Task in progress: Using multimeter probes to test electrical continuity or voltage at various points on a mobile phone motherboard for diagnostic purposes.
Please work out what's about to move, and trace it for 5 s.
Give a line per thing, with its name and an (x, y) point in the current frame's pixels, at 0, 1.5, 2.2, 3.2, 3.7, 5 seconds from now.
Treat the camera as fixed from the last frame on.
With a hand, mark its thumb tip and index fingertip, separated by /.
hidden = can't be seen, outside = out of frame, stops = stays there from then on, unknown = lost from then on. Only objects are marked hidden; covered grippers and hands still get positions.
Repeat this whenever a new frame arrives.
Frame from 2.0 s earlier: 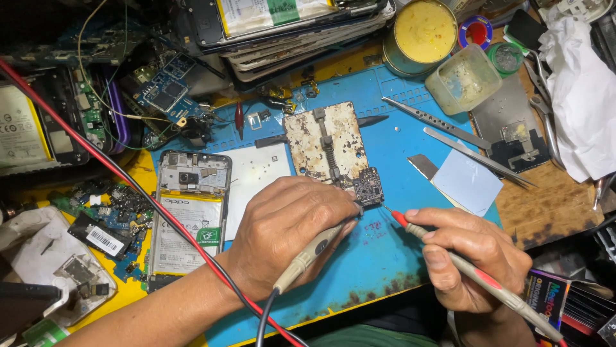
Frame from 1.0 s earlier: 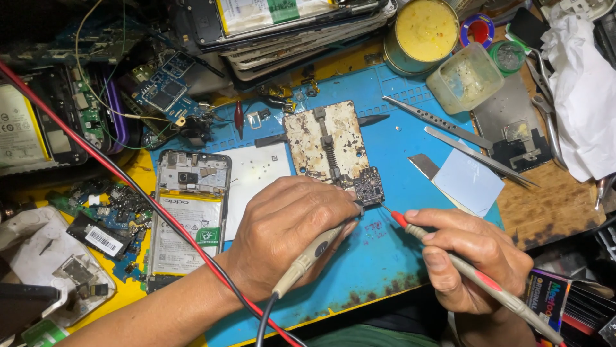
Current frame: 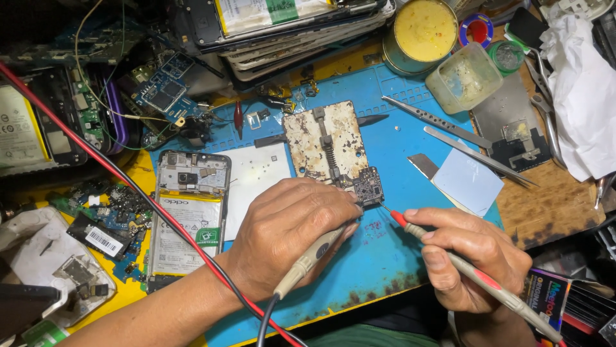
black multimeter probe: (311, 257) (266, 281) (253, 275) (270, 271) (269, 268) (288, 277)
left hand: (353, 222)/(357, 214) (324, 237)/(327, 217) (320, 237)/(323, 217) (322, 234)/(331, 217) (322, 234)/(329, 218) (341, 234)/(344, 226)

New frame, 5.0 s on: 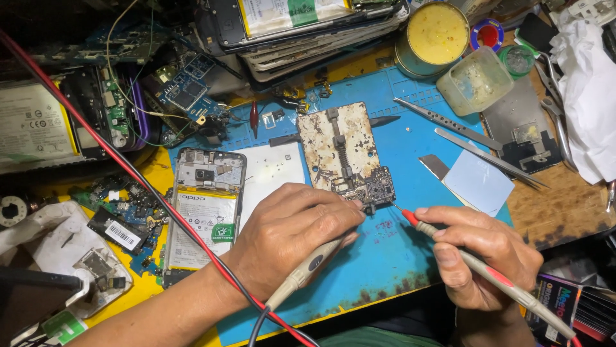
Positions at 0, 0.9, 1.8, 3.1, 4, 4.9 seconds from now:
black multimeter probe: (305, 270) (307, 268) (304, 269) (308, 270) (323, 253) (326, 255)
left hand: (356, 229)/(360, 221) (354, 228)/(360, 220) (353, 230)/(358, 221) (363, 227)/(367, 219) (373, 221)/(378, 212) (373, 221)/(378, 212)

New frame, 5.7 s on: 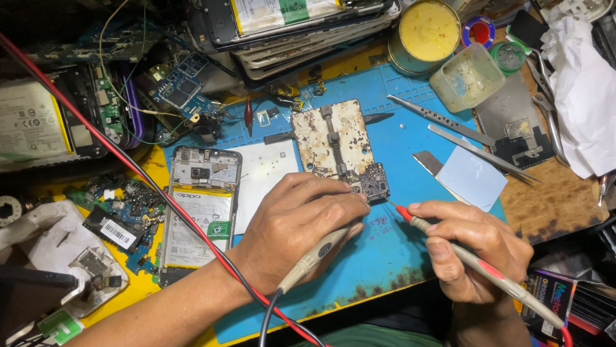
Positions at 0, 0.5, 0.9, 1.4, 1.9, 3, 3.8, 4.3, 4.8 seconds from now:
black multimeter probe: (314, 256) (312, 257) (318, 254) (318, 254) (312, 257) (304, 242) stops

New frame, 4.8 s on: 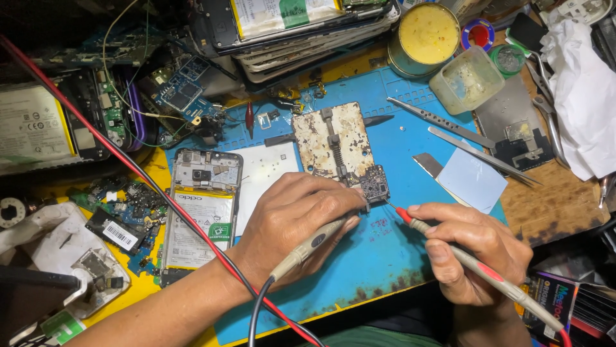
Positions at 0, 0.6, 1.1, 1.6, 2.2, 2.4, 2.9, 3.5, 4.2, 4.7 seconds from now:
black multimeter probe: (306, 248) (296, 250) (289, 247) (291, 247) stops
left hand: (354, 214)/(362, 207) (348, 215)/(355, 203) (338, 217)/(345, 203) (341, 213)/(348, 202) stops

